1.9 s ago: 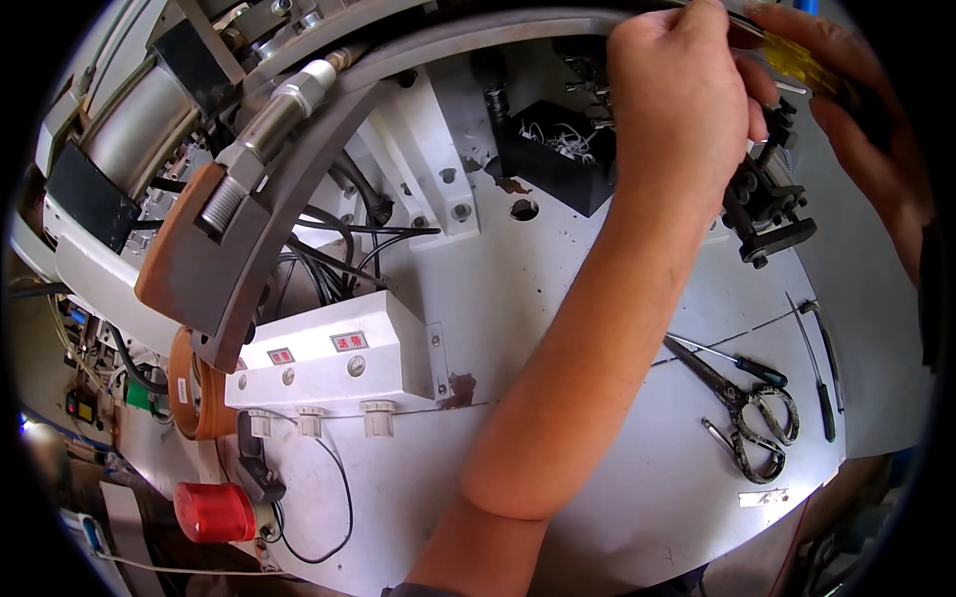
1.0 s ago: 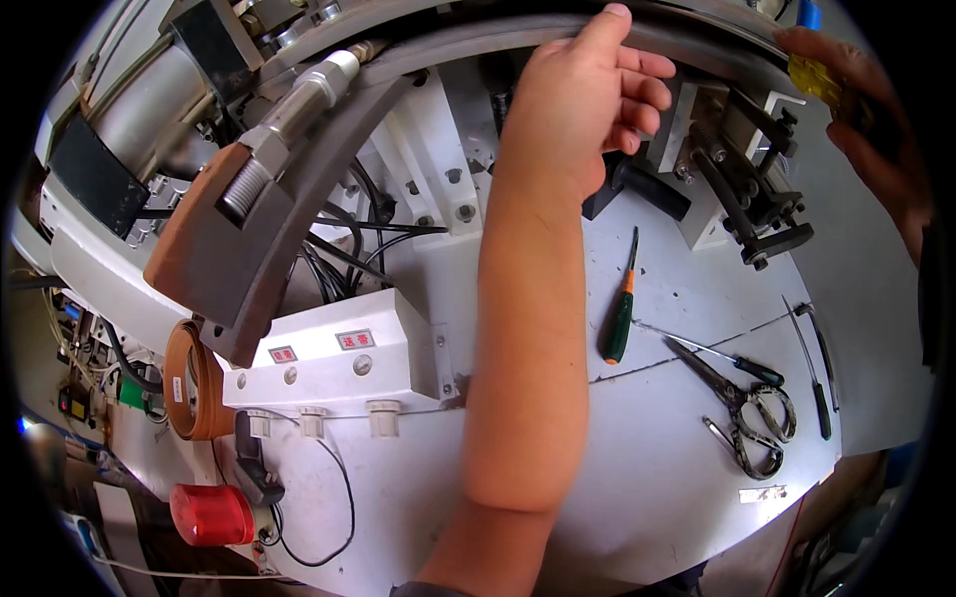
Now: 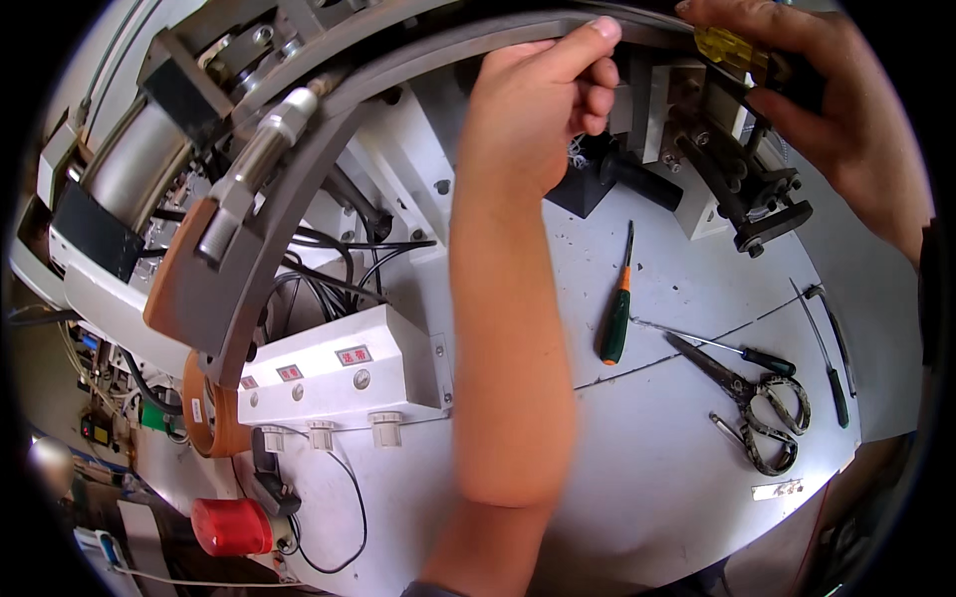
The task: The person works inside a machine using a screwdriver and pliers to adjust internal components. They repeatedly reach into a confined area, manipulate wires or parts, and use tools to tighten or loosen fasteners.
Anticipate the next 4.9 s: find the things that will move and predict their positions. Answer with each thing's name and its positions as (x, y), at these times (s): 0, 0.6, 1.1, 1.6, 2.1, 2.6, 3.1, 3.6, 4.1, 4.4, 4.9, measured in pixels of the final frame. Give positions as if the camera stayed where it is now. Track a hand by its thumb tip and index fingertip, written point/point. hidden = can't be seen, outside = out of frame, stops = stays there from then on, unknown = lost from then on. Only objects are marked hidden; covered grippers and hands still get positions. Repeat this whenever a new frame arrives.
long screwdriver with yellow and black handle: hidden hidden (734, 43) (710, 50) (728, 58) (638, 30) (658, 30) (712, 29) (717, 38) (684, 29) (717, 23)
left hand: (594, 17)/(600, 68) (570, 13)/(587, 55) (588, 18)/(607, 64) (582, 32)/(612, 58) (597, 45)/(626, 70) (587, 33)/(641, 82) (588, 4)/(640, 52) (618, 8)/(659, 42) (627, 4)/(663, 34) outside/(642, 29) outside/(656, 20)

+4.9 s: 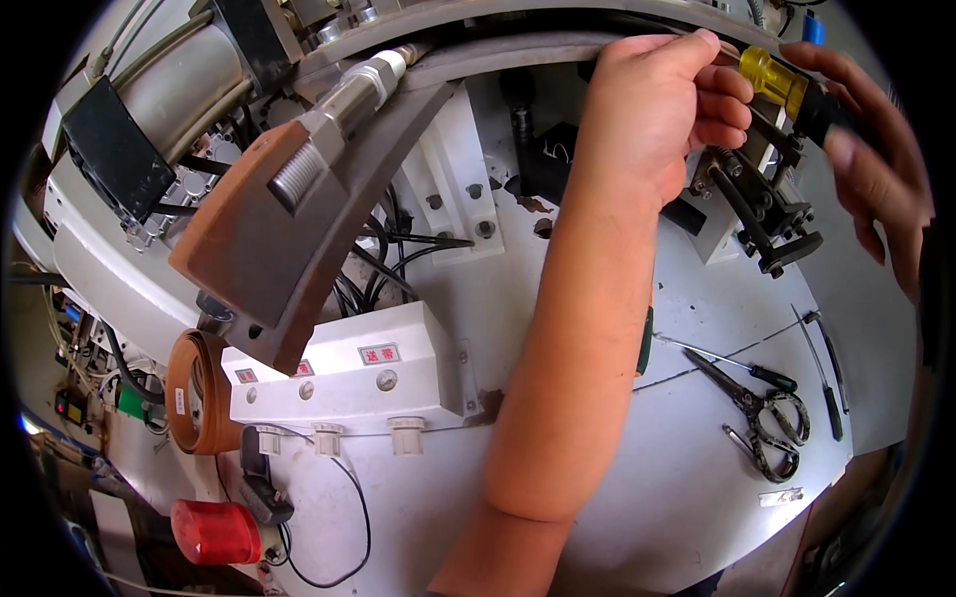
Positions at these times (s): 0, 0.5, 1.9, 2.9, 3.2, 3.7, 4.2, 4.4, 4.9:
long screwdriver with yellow and black handle: (772, 78) (766, 73) (780, 83) (896, 422) (822, 495) (817, 515) (819, 536) (823, 528) (778, 490)
small metal piece: hidden hidden hidden (691, 91) (783, 161) (871, 137) (895, 166) (907, 181) hidden
left hand: (698, 36)/(724, 66) (675, 22)/(712, 59) (707, 45)/(734, 81) (739, 113)/(738, 132) (807, 186)/(793, 185) (890, 152)/(872, 159) unknown
right hand: (812, 154)/(807, 68) (809, 161)/(798, 82) (795, 99)/(776, 45) (896, 435)/(882, 380) (793, 506)/(810, 462) (765, 517)/(795, 474) (750, 521)/(790, 485) (762, 510)/(804, 476) (759, 498)/(798, 474)

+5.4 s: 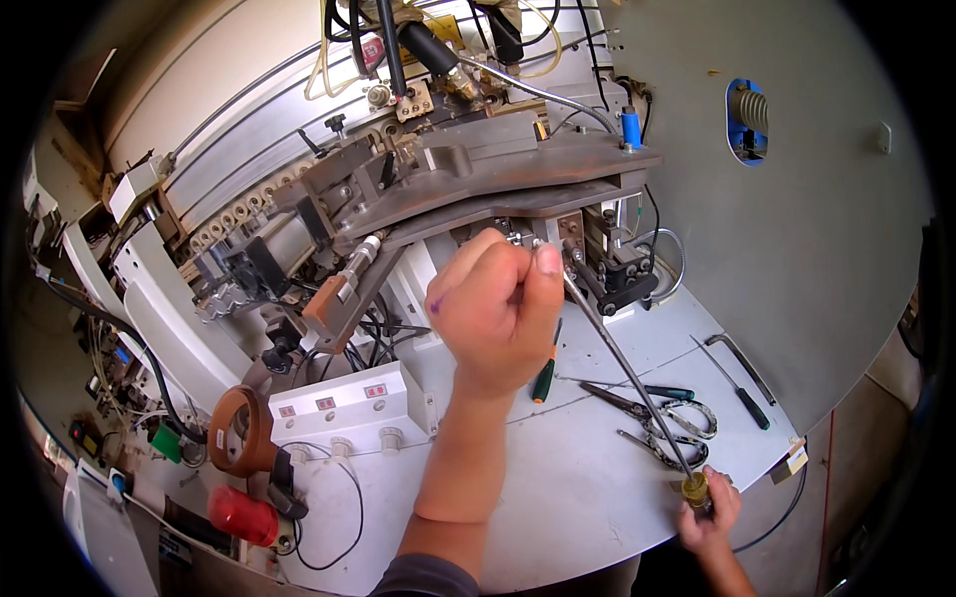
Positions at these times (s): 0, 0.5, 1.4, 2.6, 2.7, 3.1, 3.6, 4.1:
long screwdriver with yellow and black handle: (695, 487) (695, 487) (697, 486) (692, 473) (693, 471) (655, 361) (706, 363) (626, 268)
left hand: (545, 247)/(522, 290) (440, 208)/(465, 228) (380, 202)/(399, 253) (496, 258)/(498, 263) (499, 253)/(501, 263) (520, 264)/(528, 268) (520, 252)/(545, 269) (557, 236)/(561, 231)
right hand: (682, 502)/(707, 469) (688, 503)/(707, 471) (684, 504)/(714, 484) (685, 494)/(708, 471) (688, 494)/(711, 469) (676, 390)/(661, 349) (728, 395)/(711, 346) (667, 300)/(644, 256)

